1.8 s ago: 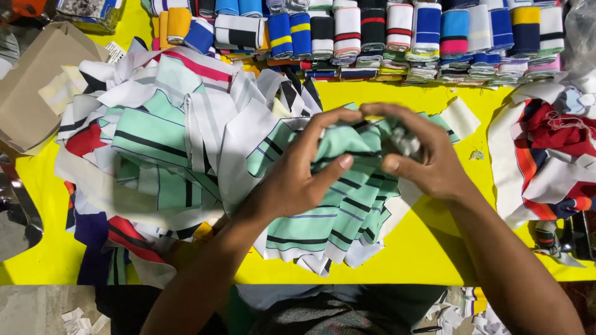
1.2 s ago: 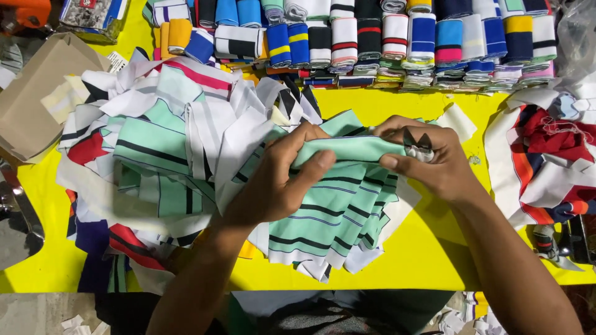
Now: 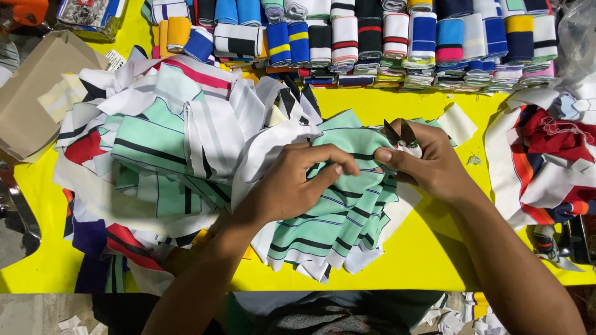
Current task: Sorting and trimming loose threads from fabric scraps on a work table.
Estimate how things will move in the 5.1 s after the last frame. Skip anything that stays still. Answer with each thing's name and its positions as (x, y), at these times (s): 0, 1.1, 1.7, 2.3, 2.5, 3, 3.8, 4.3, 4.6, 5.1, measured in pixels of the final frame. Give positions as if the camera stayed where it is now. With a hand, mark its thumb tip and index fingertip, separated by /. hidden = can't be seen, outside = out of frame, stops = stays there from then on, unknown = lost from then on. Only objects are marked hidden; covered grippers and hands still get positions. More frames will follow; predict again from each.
thread snips with white handle: (405, 141) (379, 145) (374, 157) (380, 156) stops
mint green striped fabric with white edge: (324, 186) (323, 195) (323, 196) stops
left hand: (342, 163)/(356, 170) (336, 151)/(346, 146) (339, 155)/(346, 145) (343, 153)/(350, 140) (344, 156)/(350, 139) (345, 156)/(353, 139) (349, 161)/(359, 146) stops
right hand: (380, 150)/(377, 153) (375, 154)/(369, 145) (366, 166)/(350, 146) (370, 162)/(354, 149) (375, 161)/(358, 146) (375, 161)/(360, 147) (371, 163)/(354, 148) stops

